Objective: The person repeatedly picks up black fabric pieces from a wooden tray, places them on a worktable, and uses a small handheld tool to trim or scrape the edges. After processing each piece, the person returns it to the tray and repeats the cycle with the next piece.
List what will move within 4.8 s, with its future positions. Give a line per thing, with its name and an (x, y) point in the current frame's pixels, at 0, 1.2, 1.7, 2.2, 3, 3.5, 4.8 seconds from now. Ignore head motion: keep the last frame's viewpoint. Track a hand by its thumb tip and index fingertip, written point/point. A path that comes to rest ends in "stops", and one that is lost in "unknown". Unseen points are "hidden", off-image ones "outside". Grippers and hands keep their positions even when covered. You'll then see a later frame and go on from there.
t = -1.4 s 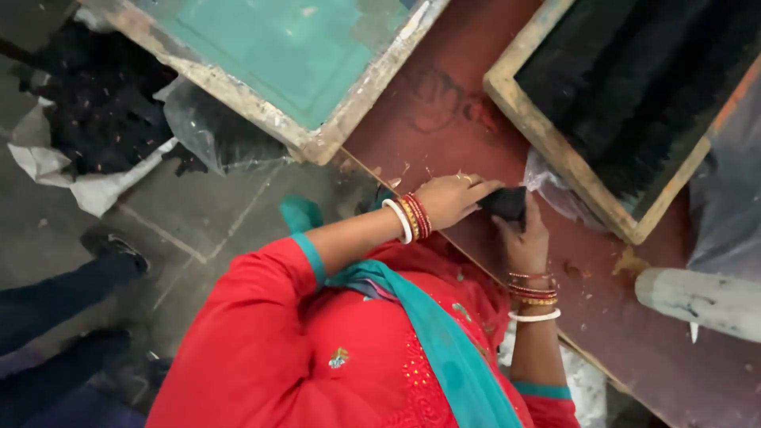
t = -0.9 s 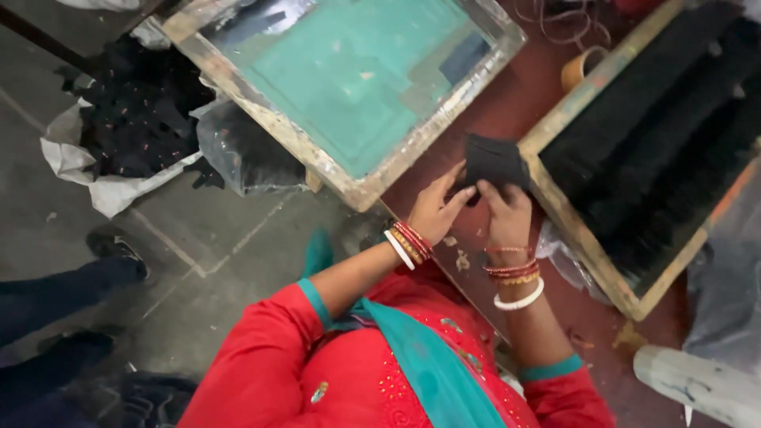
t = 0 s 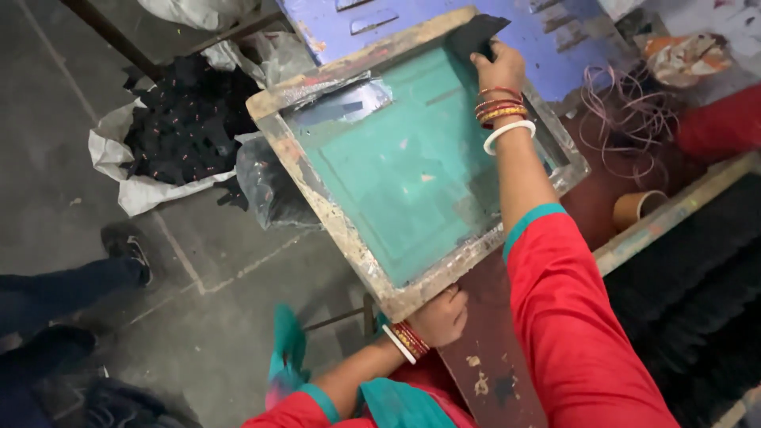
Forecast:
stack of black fabric pieces: hidden hidden hidden hidden (619, 326) (624, 328) (572, 427)
left hand: (465, 307)/(458, 306) (462, 308)/(457, 301) (564, 372)/(605, 353) (590, 328)/(628, 303) (590, 335)/(647, 329) (595, 340)/(643, 329) outside
right hand: (472, 54)/(488, 40) (508, 381)/(524, 354) outside outside outside outside outside/(571, 419)

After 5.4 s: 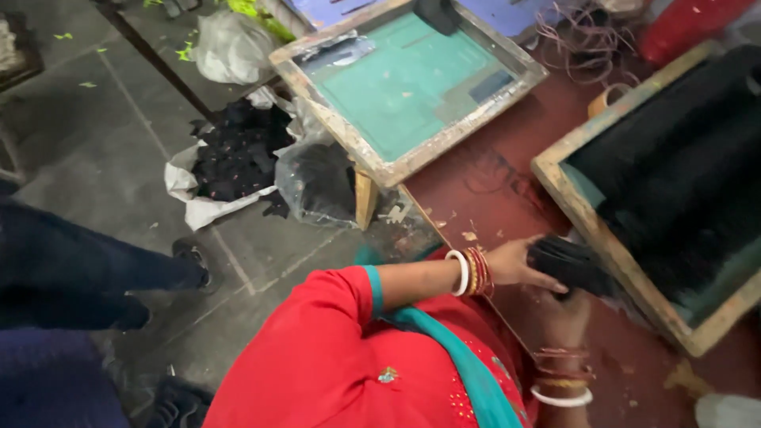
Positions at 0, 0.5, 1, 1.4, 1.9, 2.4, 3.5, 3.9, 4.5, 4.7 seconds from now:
stack of black fabric pieces: (571, 265) (572, 272) (582, 268) (577, 270) (573, 267) (576, 261) (592, 271) (600, 264) (589, 260) (589, 260)
black fabric cutout: hidden hidden hidden hidden hidden (565, 311) (505, 215) stops
black fabric cutout: hidden hidden hidden hidden hidden hidden (568, 321) (568, 321) (548, 321) (553, 326)
left hand: (554, 289)/(565, 238) (565, 289)/(581, 245) (563, 286)/(607, 231) (556, 299)/(601, 243) (536, 298)/(554, 274) (534, 311)/(556, 298) (581, 282)/(601, 253) (569, 310)/(597, 278) (531, 321)/(546, 309) (531, 322)/(545, 309)
right hand: (539, 278)/(544, 270) (588, 327)/(609, 316) (613, 374)/(629, 369) (613, 379)/(627, 373) (601, 361)/(608, 346) (559, 331)/(564, 318) (589, 354)/(600, 341) (587, 356)/(597, 346) (552, 335)/(554, 323) (563, 350)/(567, 342)

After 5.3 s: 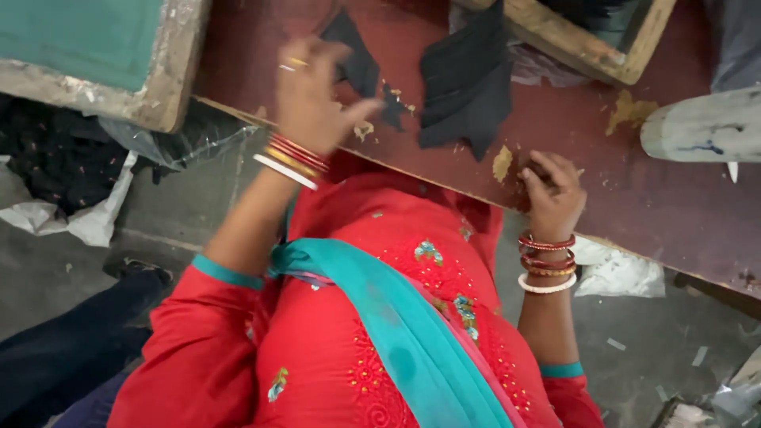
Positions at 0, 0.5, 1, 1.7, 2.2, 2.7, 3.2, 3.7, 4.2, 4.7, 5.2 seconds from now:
white plastic bottle: (705, 127) (705, 127) (705, 127) (705, 127) (705, 127) (705, 127) (705, 127) (705, 127) (705, 127) outside (712, 85)
black fabric cutout: (348, 53) (329, 55) (329, 55) hidden hidden hidden hidden hidden hidden hidden hidden
black fabric cutout: hidden (481, 136) (483, 136) (326, 51) hidden hidden hidden hidden hidden hidden hidden
black fabric cutout: hidden hidden hidden (486, 135) (486, 148) (328, 58) (329, 58) hidden hidden hidden hidden
black fabric cutout: hidden hidden hidden hidden hidden (485, 156) (484, 156) (494, 168) (334, 48) (341, 42) (341, 42)
left hand: (375, 104)/(344, 53) (451, 158)/(458, 128) (450, 160)/(458, 129) (461, 160)/(465, 131) (460, 168)/(468, 146) (337, 82)/(310, 46) (463, 173)/(464, 153) (457, 176)/(462, 149) (423, 107)/(411, 55) (721, 152)/outside (757, 144)/outside
right hand: (528, 171)/(536, 153) (491, 166)/(493, 150) (480, 179)/(477, 167) (506, 167)/(510, 154) (484, 180)/(481, 166) (543, 165)/(548, 157) (490, 163)/(491, 153) (514, 181)/(517, 171) (633, 174)/(650, 172) outside outside

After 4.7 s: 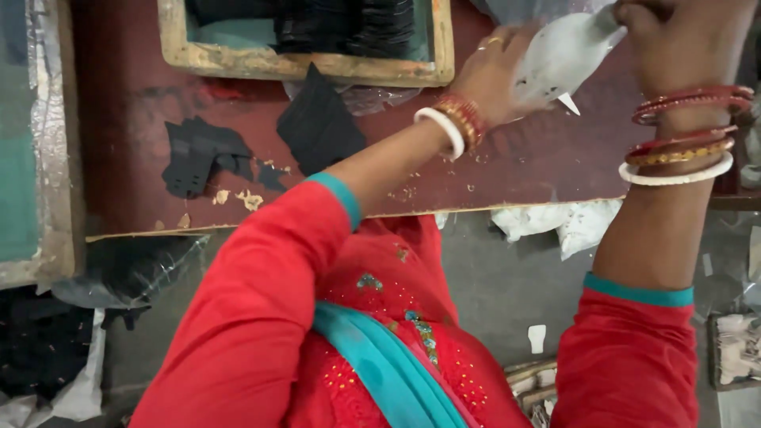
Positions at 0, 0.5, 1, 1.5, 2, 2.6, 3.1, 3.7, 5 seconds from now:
stack of black fabric pieces: (319, 125) (319, 125) (319, 125) (319, 125) (341, 151) (306, 140) stops
white plastic bottle: (565, 57) (522, 56) (536, 75) stops
left hand: (545, 105)/(539, 20) (563, 89)/(608, 55) (559, 103)/(600, 49) (377, 102)/(378, 82) (348, 172)/(320, 130) (354, 213)/(351, 187) (287, 194)/(263, 173) (351, 204)/(346, 180) (362, 202)/(349, 179)
right hand: (635, 28)/(631, 15) (614, 120)/(618, 113) (646, 95)/(651, 85) (607, 49)/(616, 41) (463, 121)/(460, 109) (363, 196)/(354, 187) (413, 180)/(412, 170) (394, 185)/(388, 170) (390, 178)/(385, 166)

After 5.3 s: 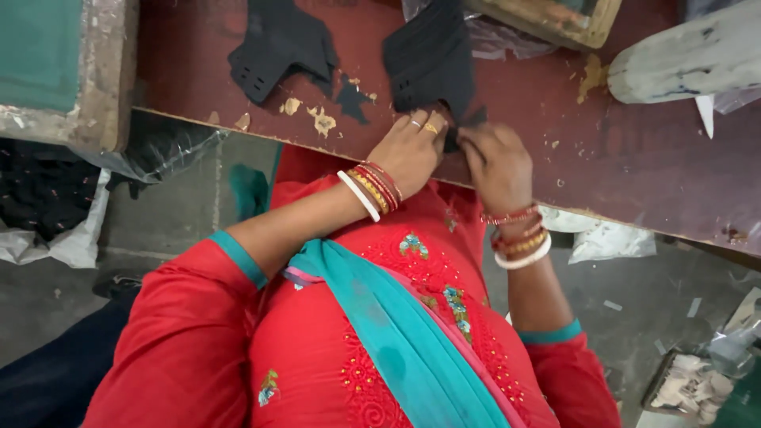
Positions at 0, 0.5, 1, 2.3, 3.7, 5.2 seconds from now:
left hand: (437, 146)/(437, 127) (440, 149)/(439, 130) (399, 142)/(395, 108) (435, 129)/(435, 95) (437, 132)/(434, 105) (439, 119)/(437, 88)
right hand: (469, 138)/(467, 126) (474, 153)/(472, 141) (525, 126)/(530, 114) (501, 129)/(504, 112) (491, 127)/(492, 113) (517, 145)/(524, 134)

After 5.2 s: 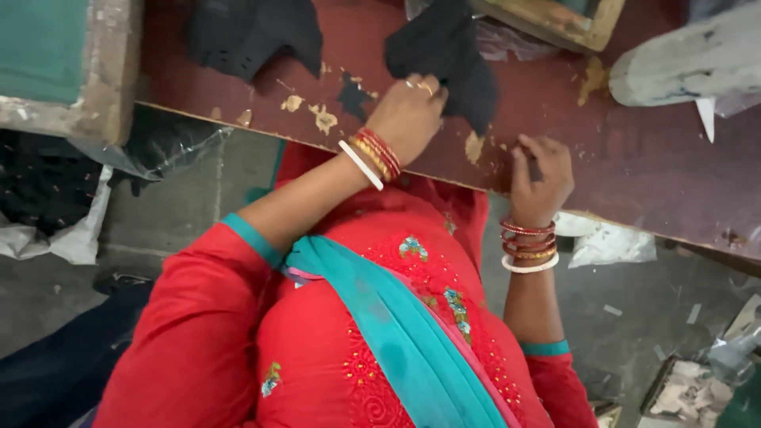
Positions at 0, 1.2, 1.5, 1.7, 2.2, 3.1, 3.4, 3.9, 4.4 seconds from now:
black fabric cutout: hidden (474, 115) (477, 121) (461, 128) (474, 130) (472, 119) (467, 148) stops
left hand: (441, 122)/(439, 92) (363, 107)/(345, 69) (450, 135)/(443, 121) (447, 138)/(439, 129) (423, 100)/(427, 65) (442, 143)/(440, 109) (423, 93)/(420, 57) (423, 119)/(421, 94) (446, 127)/(431, 88)
right hand: (518, 149)/(524, 138) (523, 142)/(530, 131) (489, 133)/(489, 119) (474, 124)/(474, 112) (497, 144)/(497, 129) (511, 138)/(516, 127) (499, 131)/(502, 117) (452, 106)/(448, 94) (516, 128)/(520, 114)

